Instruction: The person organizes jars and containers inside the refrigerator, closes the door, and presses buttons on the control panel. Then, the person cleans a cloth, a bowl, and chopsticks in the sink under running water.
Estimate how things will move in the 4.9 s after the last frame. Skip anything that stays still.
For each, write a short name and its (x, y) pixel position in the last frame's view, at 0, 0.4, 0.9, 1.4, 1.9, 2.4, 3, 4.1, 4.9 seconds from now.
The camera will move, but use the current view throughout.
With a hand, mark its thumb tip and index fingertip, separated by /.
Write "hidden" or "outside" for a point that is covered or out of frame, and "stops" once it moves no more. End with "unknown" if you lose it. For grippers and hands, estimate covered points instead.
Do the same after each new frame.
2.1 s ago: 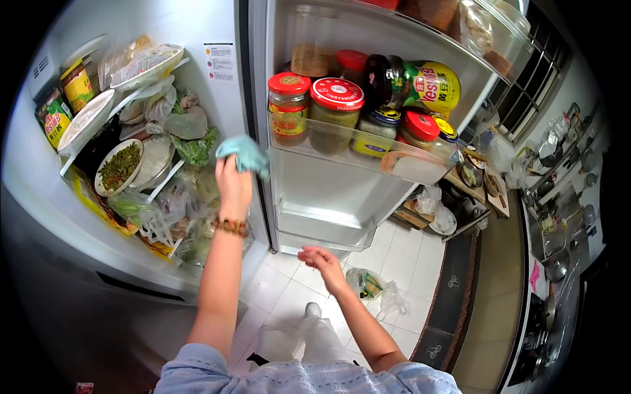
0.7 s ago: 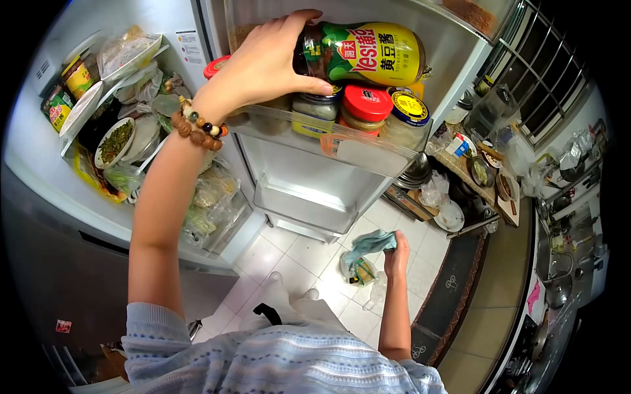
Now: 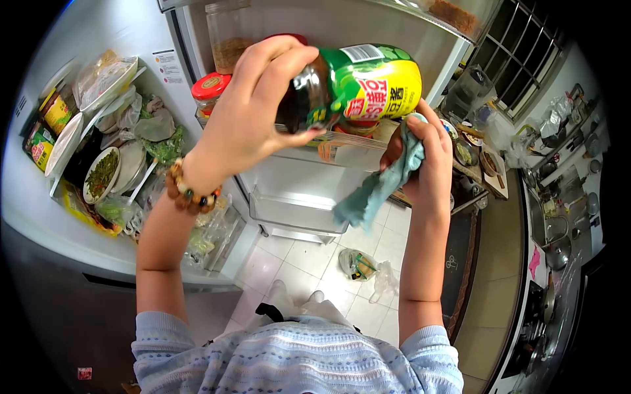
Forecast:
light blue cloth: (385, 182) (375, 263) (332, 234) (350, 229) (338, 234) (335, 227) stops
soybean paste jar with black lid and green-yellow label: (350, 89) (303, 229) (279, 217) (274, 202) (272, 200) (272, 202) (266, 189) stops
clear plastic container of brown powder: (232, 39) (232, 39) (232, 39) (232, 39) (232, 39) (232, 39) (232, 39) (166, 68) (169, 93)
large pickle jar with red and white lid: (258, 114) (258, 114) (258, 114) (258, 114) (258, 114) (258, 114) (258, 114) (257, 85) (248, 70)
left hand: (307, 121)/(317, 53) (272, 254)/(244, 217) (275, 230)/(274, 201) (272, 205)/(276, 182) (266, 200)/(276, 182) (259, 200)/(278, 186) (272, 206)/(276, 183) (190, 82)/(162, 51) (194, 110)/(157, 74)
right hand: (411, 116)/(398, 91) (376, 238)/(370, 210) (337, 218)/(336, 220) (345, 222)/(355, 216) (336, 218)/(343, 212) (338, 216)/(343, 209) (264, 106)/(292, 70) (252, 89)/(272, 50) (242, 55)/(268, 20)

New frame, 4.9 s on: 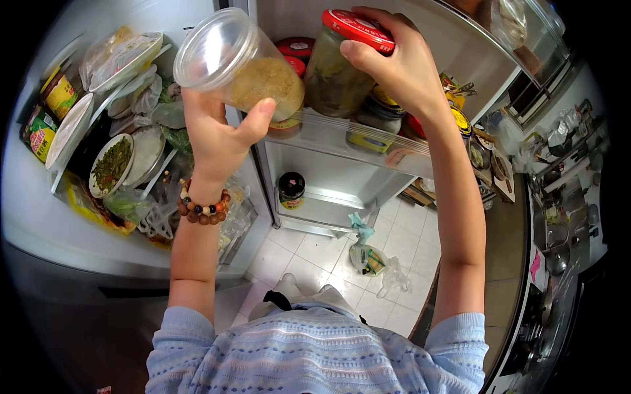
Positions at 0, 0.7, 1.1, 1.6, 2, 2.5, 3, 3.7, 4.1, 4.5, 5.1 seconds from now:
clear plastic container of brown powder: (242, 71) (245, 79) (214, 135) (266, 206) (283, 205) (285, 198) (288, 200) (300, 208) stops
large pickle jar with red and white lid: (345, 64) (388, 87) (387, 190) (322, 196) (315, 196) (315, 192) (321, 192) (331, 198) (332, 201) (348, 200) (349, 61)
left hand: (268, 97)/(218, 46) (257, 93)/(224, 48) (211, 165)/(198, 97) (274, 218)/(256, 190) (290, 215)/(278, 193) (293, 206)/(280, 186) (294, 211)/(281, 191) (307, 213)/(293, 193) (306, 217)/(293, 198) (302, 204)/(295, 188) (326, 129)/(299, 68)
right hand: (347, 46)/(362, 13) (419, 59)/(405, 23) (405, 222)/(404, 128) (320, 202)/(330, 174) (312, 201)/(325, 176) (310, 200)/(324, 174) (315, 197)/(328, 177) (324, 201)/(343, 180) (329, 209)/(345, 179) (344, 225)/(366, 162) (341, 65)/(372, 12)

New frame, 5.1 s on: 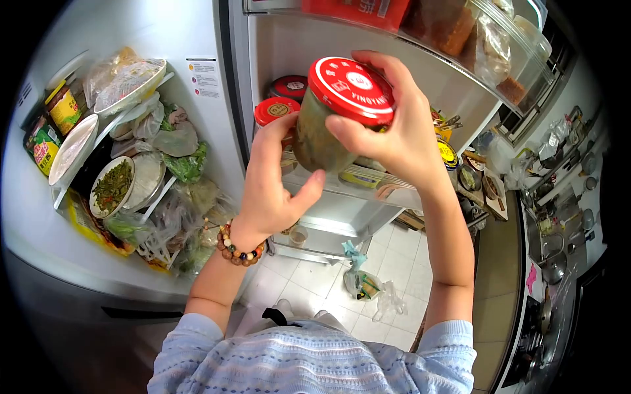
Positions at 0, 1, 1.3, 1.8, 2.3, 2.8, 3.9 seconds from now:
large pickle jar with red and white lid: (340, 113) (322, 126) (322, 127) (326, 133) (325, 131) (327, 137) (333, 144)
clear plastic bag of food: (493, 49) (493, 49) (493, 49) (493, 49) (493, 49) (493, 49) (481, 42)
left hand: (320, 170)/(297, 114) (313, 168)/(299, 135) (313, 170)/(298, 124) (310, 160)/(305, 114) (304, 142)/(299, 119) (326, 150)/(303, 120) unknown
right hand: (333, 117)/(363, 59) (318, 136)/(345, 95) (319, 139)/(342, 114) (319, 144)/(345, 118) (319, 144)/(343, 120) (337, 143)/(351, 118) (530, 47)/(528, 49)

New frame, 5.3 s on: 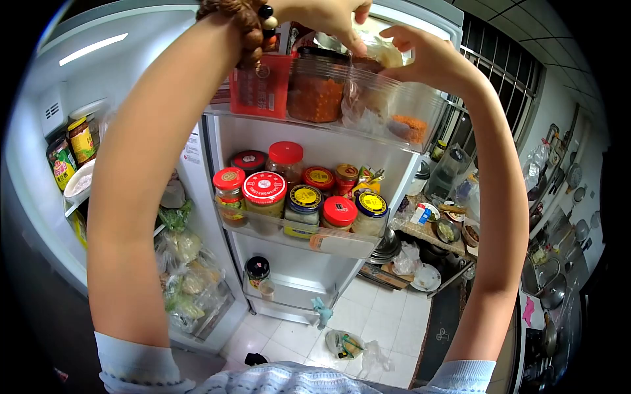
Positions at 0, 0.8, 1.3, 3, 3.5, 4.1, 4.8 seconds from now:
clear plastic container of brown powder: (266, 290) (266, 290) (266, 290) (266, 290) (268, 287) (480, 156) (409, 55)
left hand: (365, 56)/(356, 21) (320, 80)/(325, 60) (307, 80)/(328, 52) (201, 125)/(208, 115) (221, 242)/(227, 243) (298, 150)/(316, 135) (363, 55)/(360, 40)
right hand: (381, 76)/(386, 33) (391, 81)/(390, 67) (377, 67)/(390, 60) (279, 279)/(283, 276) (262, 290)/(276, 280) (531, 131)/(514, 93) (407, 6)/(414, 18)

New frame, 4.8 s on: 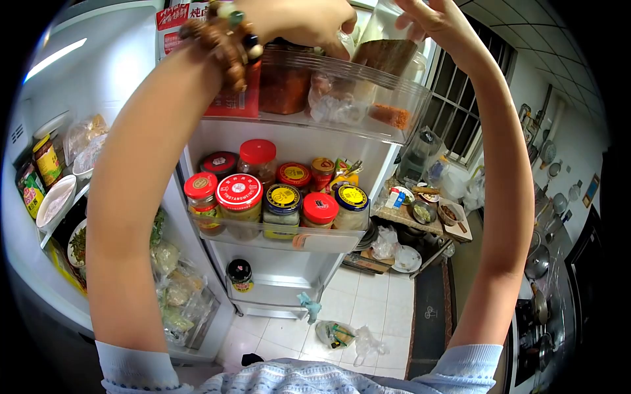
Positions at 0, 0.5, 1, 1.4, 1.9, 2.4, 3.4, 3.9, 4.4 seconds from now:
light blue cloth: (310, 306) (310, 306) (310, 306) (310, 306) (310, 306) (310, 306) (307, 300) (259, 294) (289, 324)
clear plastic container of brown powder: (389, 44) (366, 70) (361, 85) (359, 89) (362, 91) (362, 91) (362, 91) hidden hidden
right refrigerator door: (286, 222) (286, 222) (286, 222) (286, 222) (286, 222) (286, 222) (286, 222) (286, 222) (287, 244)
clear plastic bag of food: (335, 91) (327, 84) (323, 82) (325, 85) hidden hidden hidden hidden hidden
left hand: (345, 45)/(339, 28) (330, 31)/(330, 30) (329, 23)/(326, 21) (341, 33)/(344, 22) unknown
right hand: outside/(396, 6) (373, 9)/(384, 19) (365, 40)/(372, 40) (361, 36)/(374, 49) unknown

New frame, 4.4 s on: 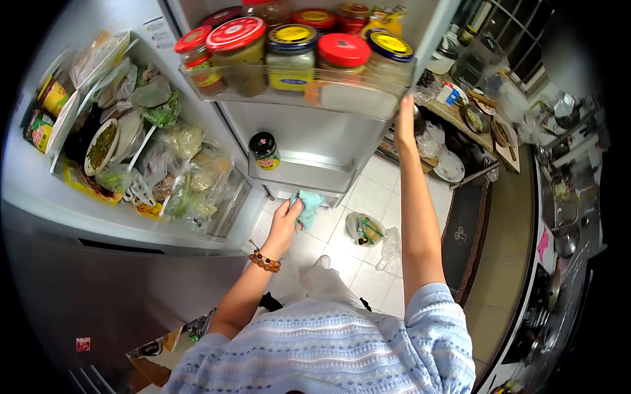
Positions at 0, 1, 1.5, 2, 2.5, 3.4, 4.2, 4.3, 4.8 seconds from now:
light blue cloth: (308, 207) (312, 350) (320, 280) (170, 217) (172, 213) (289, 320) (233, 294) (228, 286) (196, 271)
right refrigerator door: (311, 103) (213, 196) (184, 160) (153, 153) (130, 147) (159, 116) stops
left hand: (300, 198)/(305, 202) (303, 296)/(309, 290) (297, 251)/(293, 240) (162, 209)/(153, 204) (167, 204)/(159, 201) (286, 278)/(291, 259) (250, 256)/(244, 242) (244, 251)/(240, 239) (223, 241)/(216, 225)
right hand: (403, 90)/(399, 85) (295, 303)/(290, 268) (420, 306)/(415, 292) (438, 286)/(429, 282) (407, 249)/(397, 246) (301, 259)/(296, 257) (264, 231)/(263, 234) (259, 230)/(259, 228) (237, 230)/(242, 237)

